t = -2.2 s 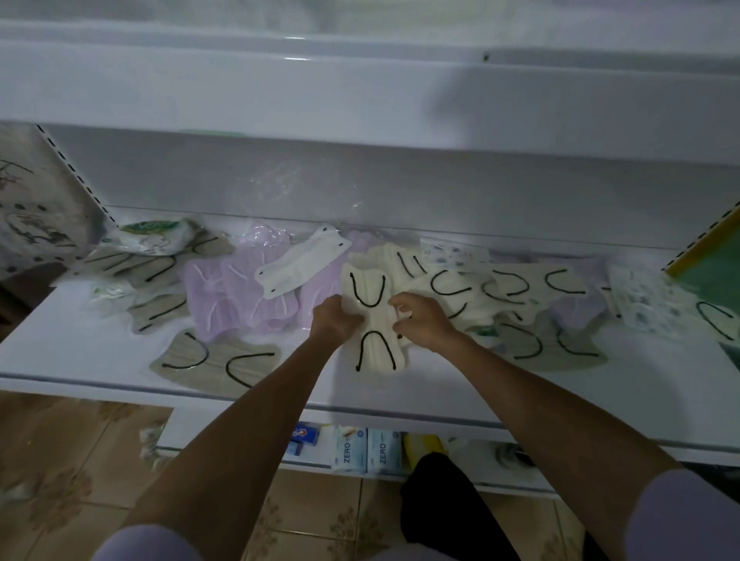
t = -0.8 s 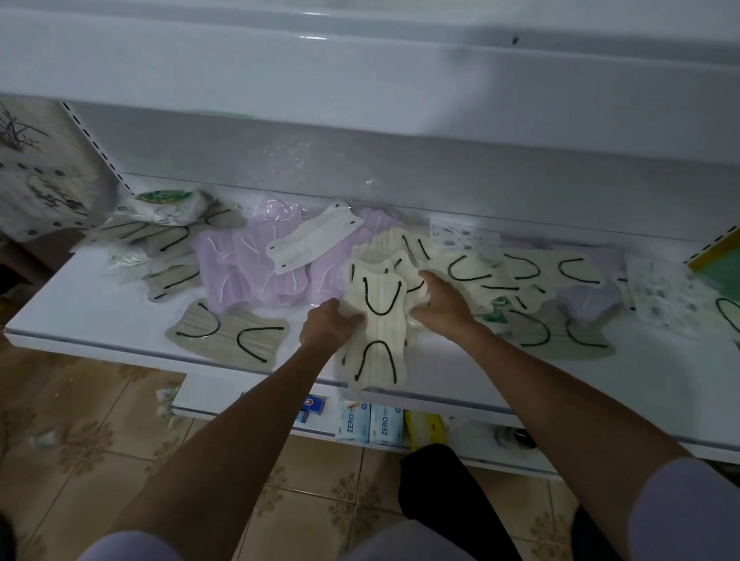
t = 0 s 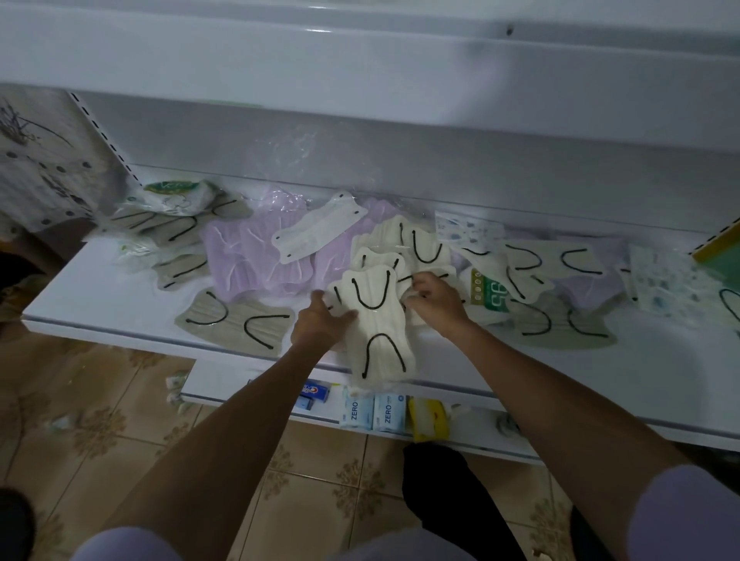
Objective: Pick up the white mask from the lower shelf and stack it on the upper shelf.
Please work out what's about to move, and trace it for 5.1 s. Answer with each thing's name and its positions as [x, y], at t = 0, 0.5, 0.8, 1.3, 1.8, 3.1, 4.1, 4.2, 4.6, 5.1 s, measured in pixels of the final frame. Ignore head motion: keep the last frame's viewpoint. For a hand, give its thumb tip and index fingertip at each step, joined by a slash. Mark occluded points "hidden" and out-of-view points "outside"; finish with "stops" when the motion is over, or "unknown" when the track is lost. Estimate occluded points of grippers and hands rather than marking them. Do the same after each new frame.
stack of white masks with black loops: [376, 324] [380, 338] [392, 335] [408, 305] [393, 301] [396, 328] [193, 323] [44, 296] outside outside
left hand: [357, 310]/[322, 296] [352, 317]/[332, 325] [374, 322]/[357, 325] [360, 321]/[326, 287] [359, 326]/[347, 310] [348, 335]/[335, 315] [33, 393]/[6, 345] outside unknown
right hand: [407, 298]/[408, 281] [393, 318]/[409, 325] [395, 330]/[403, 320] [412, 304]/[418, 303] [403, 303]/[409, 301] [443, 335]/[460, 299] [281, 328]/[280, 266] [145, 287]/[150, 218] unknown

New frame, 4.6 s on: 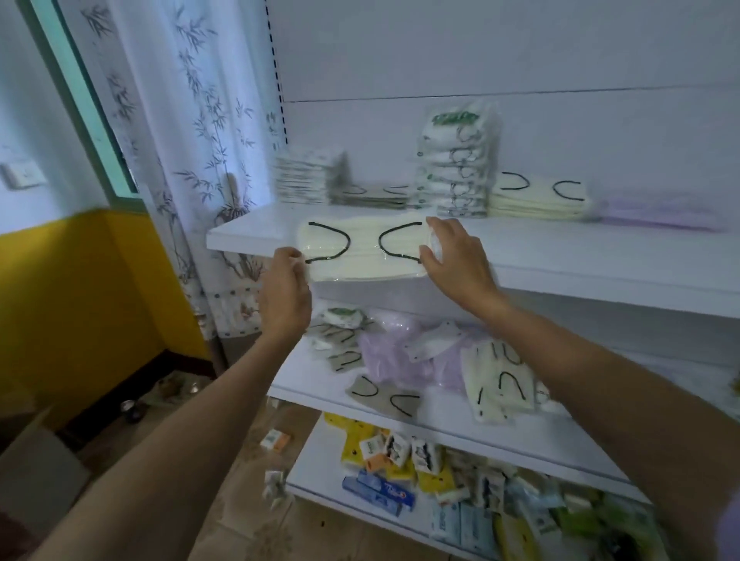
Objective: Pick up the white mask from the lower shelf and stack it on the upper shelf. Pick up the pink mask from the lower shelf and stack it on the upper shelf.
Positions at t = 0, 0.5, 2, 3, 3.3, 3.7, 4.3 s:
stack of white masks with black loops: [364, 248] [552, 183] [546, 187] [546, 199] [546, 199] [546, 199] hidden
left hand: [295, 259]/[297, 256] [502, 208]/[492, 184] [518, 200]/[516, 166] [423, 344]/[427, 321] [374, 375]/[373, 356] [367, 402]/[361, 385] [370, 365]/[363, 356]
right hand: [424, 242]/[429, 214] [610, 185]/[624, 162] [587, 174]/[601, 156] [533, 316]/[542, 289] [477, 350]/[487, 327] [449, 372]/[458, 361] [417, 365]/[428, 363]

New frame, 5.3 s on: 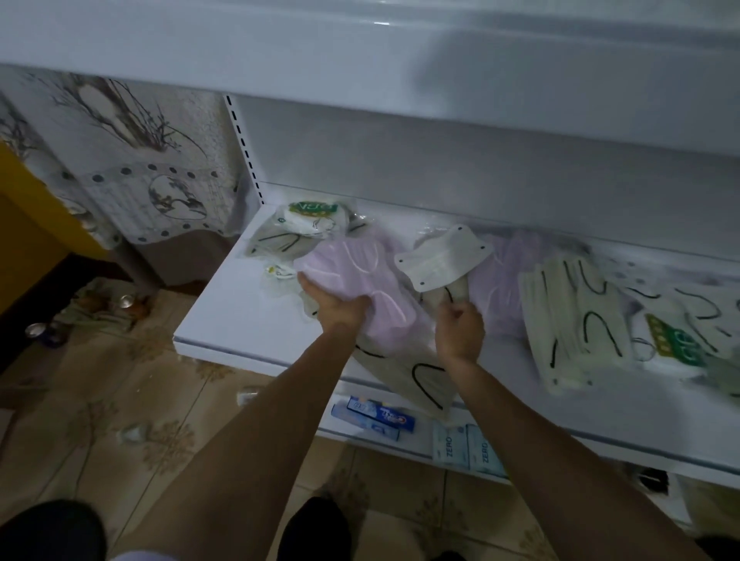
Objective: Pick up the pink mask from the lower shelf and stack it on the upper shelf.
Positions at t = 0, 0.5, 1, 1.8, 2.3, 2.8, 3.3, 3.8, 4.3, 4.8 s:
stack of pink masks: [362, 283] [363, 327] [387, 335] [406, 330] [411, 337] [417, 349] [424, 339] [464, 330] hidden hidden
left hand: [370, 293]/[302, 277] [370, 341]/[355, 355] [321, 336]/[312, 333] [324, 296]/[334, 287] [314, 317]/[330, 312] [382, 356]/[362, 321] [380, 351]/[369, 327] [383, 324]/[380, 290] outside unknown
right hand: [441, 294]/[439, 314] [424, 324]/[417, 348] [438, 359]/[447, 343] [466, 337]/[474, 327] [468, 349]/[480, 325] [462, 375]/[469, 336] [467, 355]/[486, 330] [555, 354]/[591, 317] unknown

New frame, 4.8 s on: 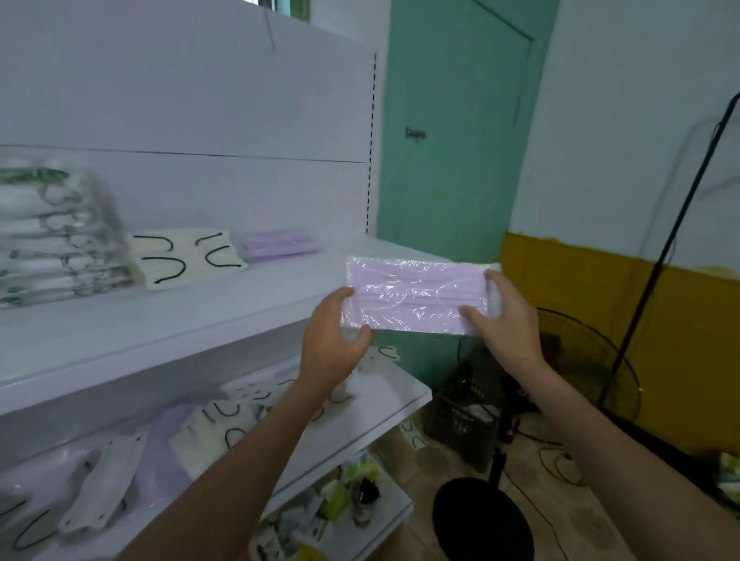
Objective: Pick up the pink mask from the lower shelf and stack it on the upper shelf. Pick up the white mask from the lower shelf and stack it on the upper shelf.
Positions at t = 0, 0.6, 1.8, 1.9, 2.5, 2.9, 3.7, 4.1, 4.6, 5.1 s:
stack of pink masks: [419, 296] [318, 206] [286, 230] [286, 229] [272, 242] [272, 242] [272, 242] [272, 242] [272, 242] hidden
left hand: [368, 324]/[354, 289] [286, 233]/[271, 204] [260, 250]/[243, 229] [252, 245]/[240, 224] [191, 271]/[191, 257] [204, 288]/[201, 271] [171, 463]/[162, 443] [169, 517]/[157, 496] [205, 487]/[186, 472] [209, 467]/[182, 462]
right hand: [461, 305]/[483, 269] [348, 210]/[361, 185] [298, 231]/[301, 214] [293, 226]/[296, 207] [252, 240]/[252, 216] [272, 251]/[272, 224] [279, 365]/[280, 348] [271, 425]/[277, 409] [262, 416]/[271, 409] [242, 441]/[252, 421]

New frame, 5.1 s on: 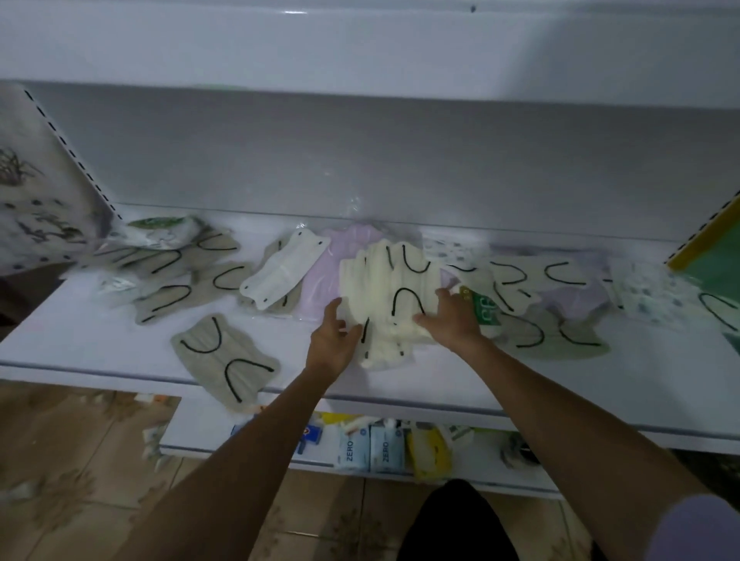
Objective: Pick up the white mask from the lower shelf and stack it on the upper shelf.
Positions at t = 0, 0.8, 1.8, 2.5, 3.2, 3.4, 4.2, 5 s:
stack of white masks with black loops: [390, 298] [368, 305] [352, 331] [324, 336] [340, 324] [328, 323] [348, 331] [297, 302]
single pink mask: hidden [406, 293] [406, 293] [398, 316] [418, 296] stops
left hand: [360, 324]/[339, 299] [352, 331]/[333, 325] [340, 360]/[321, 356] [298, 354]/[287, 354] [291, 341]/[294, 310] [285, 331]/[252, 296] [294, 345]/[282, 313] [212, 312]/[208, 279]
right hand: [411, 315]/[436, 295] [381, 315]/[387, 324] [373, 339]/[372, 343] [393, 337]/[400, 335] [374, 336]/[388, 309] [383, 331]/[392, 325] [393, 356]/[402, 330] [371, 324]/[391, 258]

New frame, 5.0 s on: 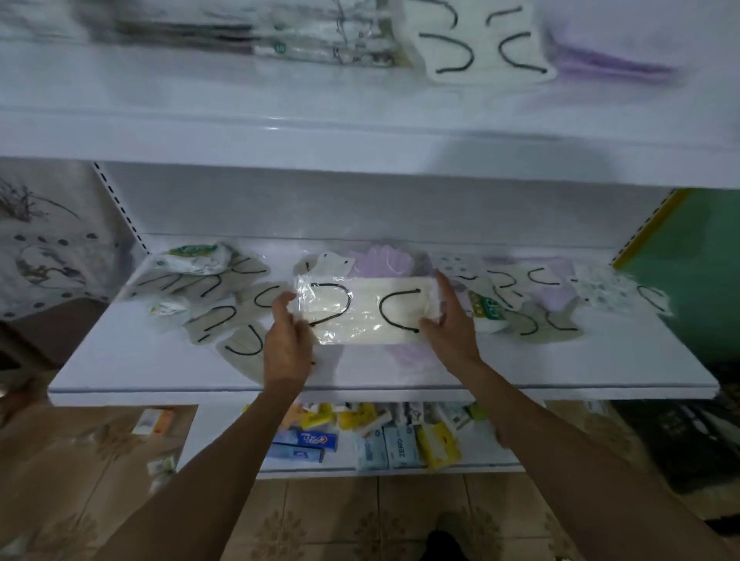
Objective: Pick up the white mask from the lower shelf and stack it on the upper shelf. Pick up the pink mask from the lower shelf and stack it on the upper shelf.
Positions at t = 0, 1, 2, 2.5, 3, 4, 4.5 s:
stack of pink masks: [609, 44] [609, 44] [609, 44] [609, 44] [609, 44] [609, 44] [593, 53]
stack of white masks with black loops: [367, 309] outside outside outside outside outside outside
left hand: [299, 321]/[292, 295] [478, 75]/outside [446, 45]/[438, 14] [448, 50]/outside [458, 29]/outside [469, 23]/outside [570, 52]/[573, 38]
right hand: [429, 321]/[440, 270] [738, 4]/outside [560, 30]/[591, 8] outside outside outside [670, 2]/outside

